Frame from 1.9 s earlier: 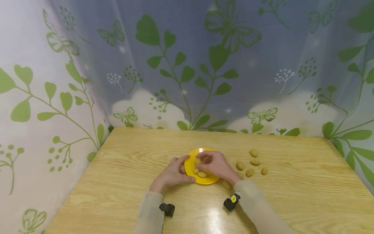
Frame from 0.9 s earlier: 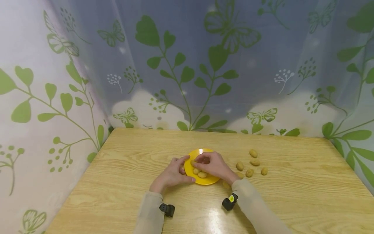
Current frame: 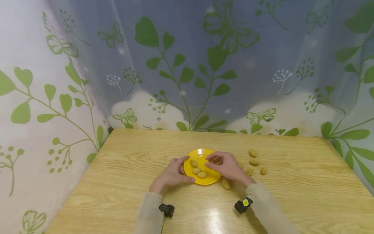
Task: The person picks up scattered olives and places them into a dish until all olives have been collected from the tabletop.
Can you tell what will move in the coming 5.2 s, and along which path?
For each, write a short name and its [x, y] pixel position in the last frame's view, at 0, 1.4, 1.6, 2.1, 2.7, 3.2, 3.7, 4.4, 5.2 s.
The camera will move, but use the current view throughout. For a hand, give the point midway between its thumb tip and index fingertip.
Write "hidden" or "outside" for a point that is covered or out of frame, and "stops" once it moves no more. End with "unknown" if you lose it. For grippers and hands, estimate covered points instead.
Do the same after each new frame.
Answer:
right hand: [205, 160] [233, 164] [238, 164] [246, 163] [254, 164] [258, 164] [259, 165] [257, 167] [257, 168]

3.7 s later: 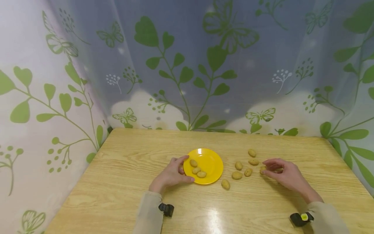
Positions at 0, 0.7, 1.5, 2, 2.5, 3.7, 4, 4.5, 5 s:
green olive: [263, 170] [263, 170] [264, 170] [264, 169] [265, 169] [257, 168] [252, 167] [242, 166] [231, 165]
right hand: [259, 165] [257, 167] [256, 168] [257, 167] [259, 166] [253, 165] [247, 165] [238, 164] [228, 164]

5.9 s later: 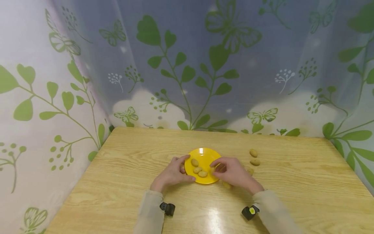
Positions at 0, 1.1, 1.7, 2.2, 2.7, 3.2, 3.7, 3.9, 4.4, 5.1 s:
green olive: [238, 175] [238, 175] [238, 175] [238, 175] [238, 176] [237, 172] [228, 165] [223, 163] [214, 158] [204, 159]
right hand: [210, 168] [216, 168] [232, 167] [235, 172] [235, 174] [235, 170] [225, 163] [220, 161] [212, 157] [202, 157]

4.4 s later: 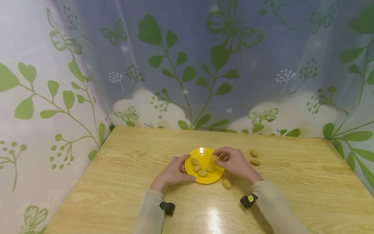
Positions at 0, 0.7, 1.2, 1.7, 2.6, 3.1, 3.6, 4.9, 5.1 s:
green olive: [214, 158] [204, 158] [200, 157] stops
right hand: [212, 157] [202, 157] [199, 156] [198, 156] [206, 157] [214, 162] [221, 167] [224, 180] [224, 180]

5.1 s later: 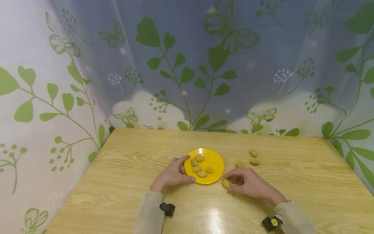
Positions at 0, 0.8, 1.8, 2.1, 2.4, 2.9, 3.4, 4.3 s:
green olive: [226, 184] [226, 184] [227, 184] [228, 180] [225, 173] [218, 163] [209, 162] [202, 164]
right hand: [224, 181] [225, 181] [224, 182] [224, 178] [222, 171] [216, 162] [207, 161] [201, 163]

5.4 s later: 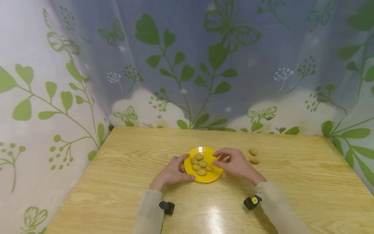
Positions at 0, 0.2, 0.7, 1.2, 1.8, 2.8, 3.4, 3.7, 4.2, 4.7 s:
green olive: [248, 171] [248, 171] [248, 171] [248, 171] [248, 171] [248, 170] [248, 171] [248, 170] [245, 167] [238, 165]
right hand: [212, 158] [215, 158] [224, 159] [232, 161] [241, 162] [244, 167] [244, 168] [244, 166] [241, 165] [235, 163]

